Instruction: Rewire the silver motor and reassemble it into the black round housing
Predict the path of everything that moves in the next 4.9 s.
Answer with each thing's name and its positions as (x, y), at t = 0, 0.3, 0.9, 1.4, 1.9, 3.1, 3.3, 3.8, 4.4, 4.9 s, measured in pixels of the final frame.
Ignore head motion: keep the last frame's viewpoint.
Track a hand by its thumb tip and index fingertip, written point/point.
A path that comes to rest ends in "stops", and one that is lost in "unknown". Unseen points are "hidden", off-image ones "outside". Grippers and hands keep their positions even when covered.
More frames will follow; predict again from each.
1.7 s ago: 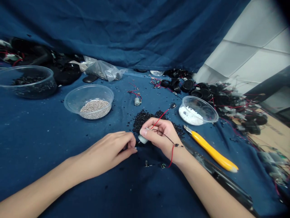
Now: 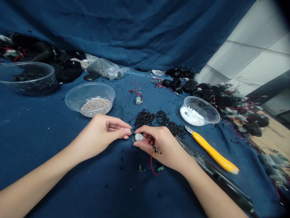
yellow utility knife: (213, 151) (213, 151) (205, 144) (185, 163) (156, 164) (156, 164) (157, 164) (156, 165) (174, 150) (159, 166)
left hand: (131, 130)/(133, 130) (130, 124)/(134, 121) (131, 126)/(130, 130) (135, 129)/(133, 127) (132, 129)/(131, 133) (133, 131)/(132, 137) (134, 132)/(132, 137) (133, 132)/(131, 135) stops
right hand: (136, 145)/(135, 138) (154, 142)/(143, 135) (201, 147)/(202, 141) (182, 173)/(184, 154) (147, 170)/(152, 154) (148, 172)/(153, 157) (149, 173)/(154, 156) (148, 173)/(153, 156) (162, 160)/(165, 146) (151, 178)/(156, 157)

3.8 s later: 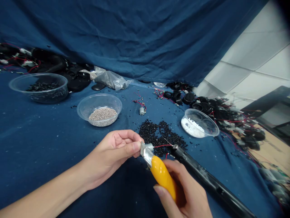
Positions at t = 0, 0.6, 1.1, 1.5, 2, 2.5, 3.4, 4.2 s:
yellow utility knife: (163, 176) (179, 162) (165, 177) (165, 178) (164, 181) (168, 183) (167, 179) (166, 180)
left hand: (145, 144)/(142, 147) (143, 145)/(140, 148) (146, 145)/(142, 148) (145, 145)/(141, 147) (147, 146)/(143, 148) (148, 142)/(144, 153) (148, 144)/(145, 161) (147, 145)/(144, 161)
right hand: (156, 184)/(160, 167) (168, 171)/(171, 158) (158, 190)/(162, 168) (156, 189)/(161, 167) (157, 194)/(161, 170) (160, 196)/(164, 172) (159, 190)/(165, 169) (159, 192)/(164, 170)

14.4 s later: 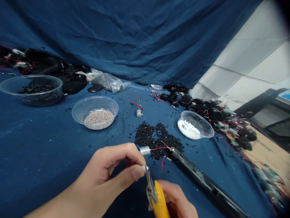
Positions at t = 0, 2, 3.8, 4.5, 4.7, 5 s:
yellow utility knife: hidden hidden hidden (199, 152) (197, 151) (215, 163)
small white plastic gear: (145, 168) (145, 172) (130, 153) (140, 154) (138, 153) (139, 150)
left hand: (146, 164)/(141, 179) (147, 168)/(140, 182) (131, 150)/(121, 165) (141, 147)/(132, 167) (141, 146)/(133, 167) (140, 149)/(140, 152)

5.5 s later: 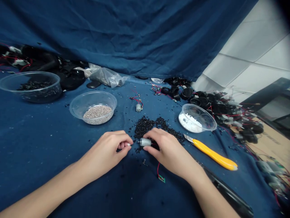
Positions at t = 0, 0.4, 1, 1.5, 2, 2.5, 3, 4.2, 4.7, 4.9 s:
silver motor with red and black wires: (145, 142) (149, 137) (153, 136) (146, 143) (142, 148) (143, 146) (145, 140) (141, 142) stops
left hand: (128, 144)/(132, 148) (137, 148)/(133, 152) (134, 147)/(122, 153) (137, 147)/(131, 154) (145, 151)/(139, 154) (146, 145)/(142, 154) (140, 141)/(142, 149) (140, 143)/(139, 158) (136, 144)/(136, 155) (139, 143)/(138, 157)
right hand: (148, 147)/(144, 143) (145, 142)/(144, 137) (154, 136)/(144, 133) (145, 147)/(137, 134) (136, 159)/(133, 136) (138, 156)/(133, 138) (143, 142)/(135, 136) (140, 141)/(132, 141) (140, 141)/(131, 140) (140, 142)/(131, 139)

